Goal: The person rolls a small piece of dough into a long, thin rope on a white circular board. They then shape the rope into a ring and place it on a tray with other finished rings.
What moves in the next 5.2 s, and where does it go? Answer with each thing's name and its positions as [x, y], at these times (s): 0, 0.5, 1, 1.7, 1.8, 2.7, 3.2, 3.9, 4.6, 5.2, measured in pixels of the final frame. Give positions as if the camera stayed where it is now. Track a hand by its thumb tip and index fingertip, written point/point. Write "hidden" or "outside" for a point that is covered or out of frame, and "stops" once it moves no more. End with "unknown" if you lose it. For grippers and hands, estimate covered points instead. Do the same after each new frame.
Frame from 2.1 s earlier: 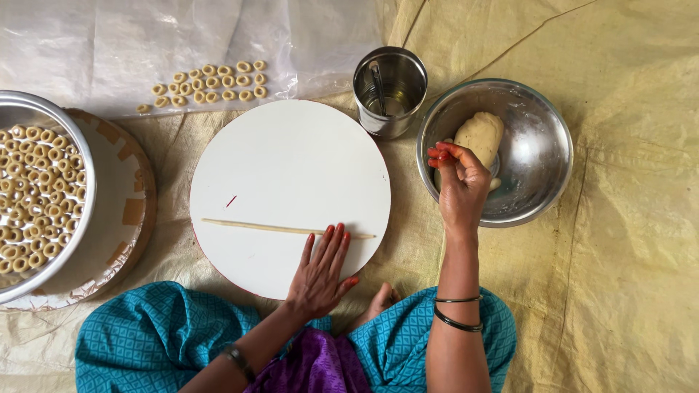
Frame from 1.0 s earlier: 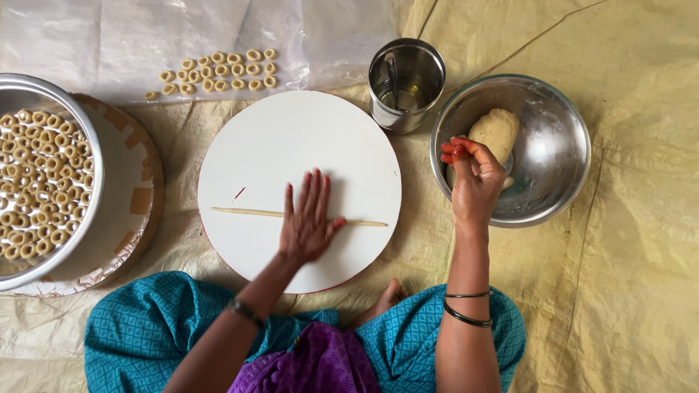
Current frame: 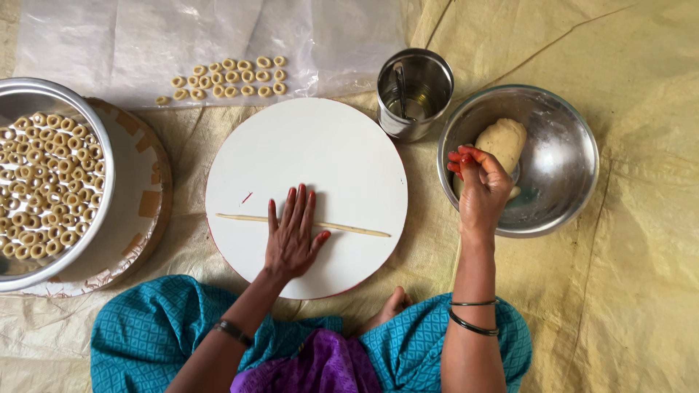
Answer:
thin dough rope: [303, 223] [305, 179] [303, 220] [304, 197] [302, 211] [307, 207] [309, 198] [307, 228] [308, 188] [308, 188]
left hand: [331, 231]/[311, 190] [332, 142]/[303, 108] [347, 231]/[326, 191] [359, 194]/[340, 153] [355, 220]/[337, 179] [375, 215]/[360, 174] [397, 183]/[366, 146] [401, 246]/[382, 204] [326, 217]/[291, 189] [235, 272]/[192, 247]
right hand: [465, 156]/[460, 150] [462, 161]/[456, 153] [460, 156]/[454, 149] [455, 156]/[450, 148] [455, 155]/[449, 148] [453, 156]/[448, 147] [457, 156]/[450, 150] [459, 156]/[452, 152] [445, 152]/[441, 146] [398, 194]/[399, 184]

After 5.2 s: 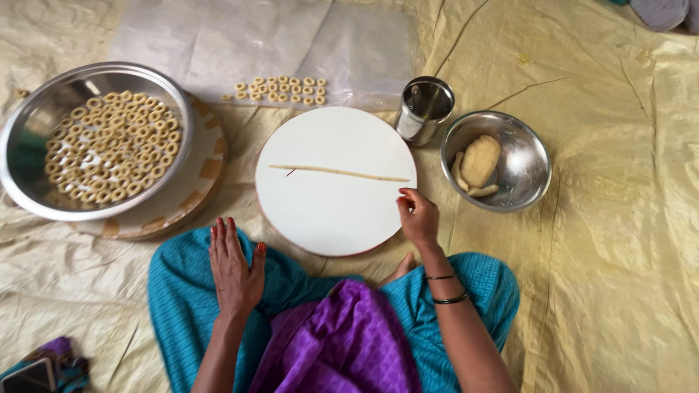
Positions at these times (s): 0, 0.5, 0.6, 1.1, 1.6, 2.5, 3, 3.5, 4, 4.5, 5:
thin dough rope: [340, 171] [340, 171] [340, 171] [340, 171] [340, 171] [350, 192] [352, 197] [350, 214] [339, 191] stops
left hand: [261, 245]/[228, 219] [240, 223]/[224, 204] [249, 203]/[241, 186] [254, 155]/[264, 151] [261, 177]/[266, 169] [247, 159]/[274, 164] [245, 157]/[280, 161] [237, 152]/[276, 159] [240, 154]/[268, 155] [293, 177]/[289, 158] [297, 183]/[297, 171]
right hand: [400, 198]/[401, 190] [476, 237]/[467, 227] [536, 252]/[524, 242] [684, 261]/[631, 256] [378, 201]/[380, 200] [277, 183]/[282, 150] [275, 191]/[284, 162] [260, 234]/[269, 200] [291, 150]/[294, 132] [292, 139]/[287, 133] [382, 215]/[389, 198]

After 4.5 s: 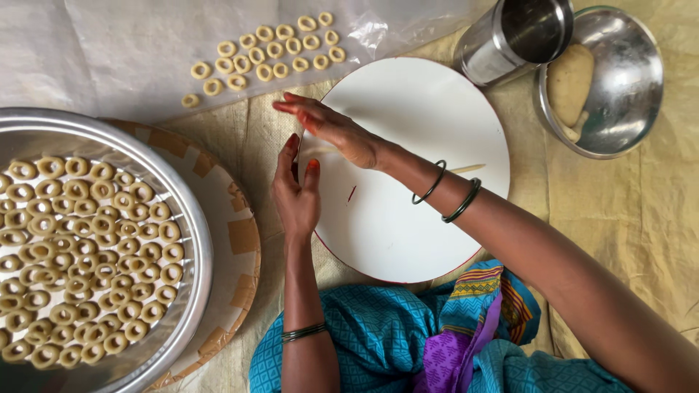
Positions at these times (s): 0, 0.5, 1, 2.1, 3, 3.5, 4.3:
thin dough rope: [393, 164] [386, 168] [395, 160] [409, 163] [406, 157] [404, 147] [406, 160]
left hand: [313, 166]/[293, 138] [317, 168]/[311, 153] [322, 171]/[319, 159] [287, 163]/[281, 146] [272, 160]/[281, 147] stops
right hand: [303, 122]/[281, 107] [439, 179]/[442, 154] [470, 155]/[470, 149] [308, 163]/[300, 116] [303, 180]/[290, 132] [291, 145]/[282, 99] [347, 122]/[344, 80]

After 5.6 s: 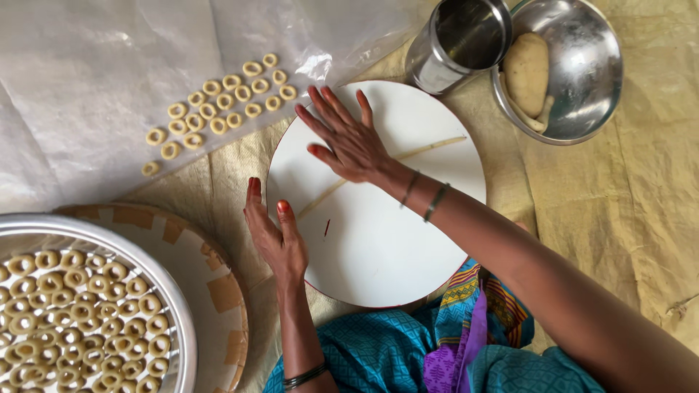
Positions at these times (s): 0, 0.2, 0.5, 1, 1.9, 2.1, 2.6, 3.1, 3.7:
thin dough rope: [374, 167] [380, 175] [387, 189] [382, 185] [386, 204] [381, 178] [389, 204] [378, 181] [377, 177]
left hand: [282, 200]/[255, 179] [291, 200]/[262, 176] [292, 201]/[267, 176] [297, 197]/[270, 175] [294, 202]/[267, 179] [297, 203]/[269, 179] [289, 203]/[262, 180] [282, 205]/[257, 184] [282, 203]/[257, 182]
right hand: [310, 149]/[300, 107] [318, 174]/[309, 133] [331, 212]/[317, 174] [364, 175]/[354, 133] [373, 212]/[357, 171] [355, 166]/[340, 125] [406, 202]/[393, 161] [389, 159]/[375, 121] [365, 147]/[350, 109]

